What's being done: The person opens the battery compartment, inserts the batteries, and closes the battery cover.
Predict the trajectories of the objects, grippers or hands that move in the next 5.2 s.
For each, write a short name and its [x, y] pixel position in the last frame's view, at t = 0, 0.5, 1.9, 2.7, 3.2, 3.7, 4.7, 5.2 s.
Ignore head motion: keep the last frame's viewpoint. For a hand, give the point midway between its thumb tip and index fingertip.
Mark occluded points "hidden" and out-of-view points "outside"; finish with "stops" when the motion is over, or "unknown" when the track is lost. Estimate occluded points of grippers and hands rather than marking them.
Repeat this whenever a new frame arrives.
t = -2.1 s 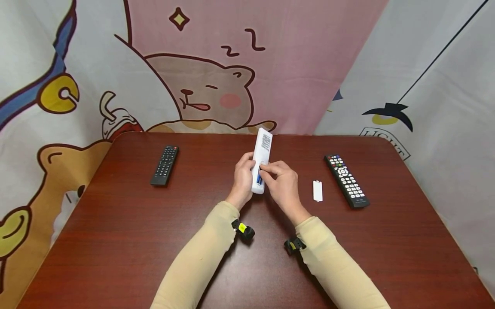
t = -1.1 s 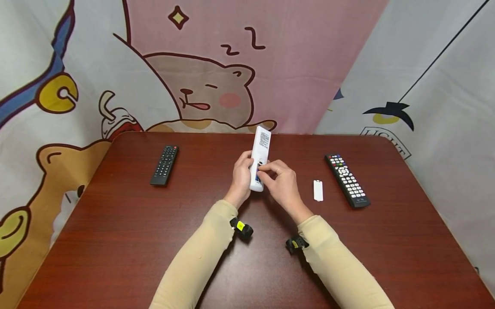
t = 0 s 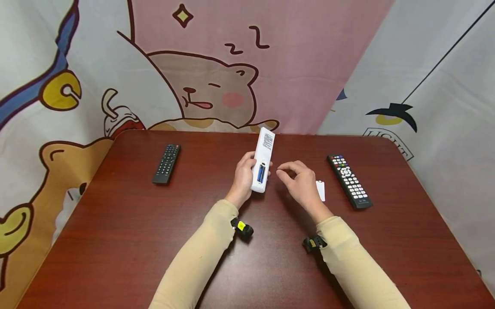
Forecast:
white battery cover: [321, 191] hidden [319, 193] [319, 192] [321, 192] [317, 190] [304, 184] [296, 181]
right hand: [284, 170] [296, 172] [323, 178] [324, 183] [324, 184] [322, 182] [310, 175] [302, 173]

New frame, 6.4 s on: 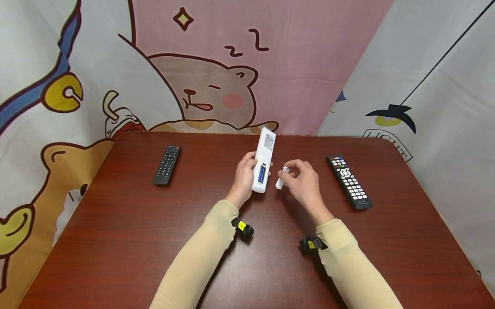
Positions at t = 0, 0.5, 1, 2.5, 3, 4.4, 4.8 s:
white battery cover: [282, 179] [277, 177] [273, 176] [265, 177] stops
right hand: [289, 170] [284, 168] [280, 168] [273, 168] stops

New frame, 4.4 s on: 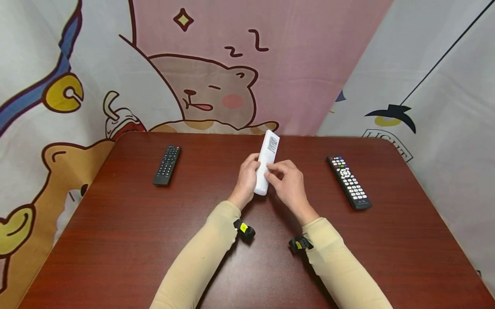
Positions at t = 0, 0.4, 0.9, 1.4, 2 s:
white remote control: [267, 161] [266, 161] [262, 161] [254, 160] [242, 159]
left hand: [269, 160] [268, 159] [264, 157] [259, 157] [245, 158]
right hand: [272, 170] [272, 170] [277, 171] [282, 171] [287, 170]

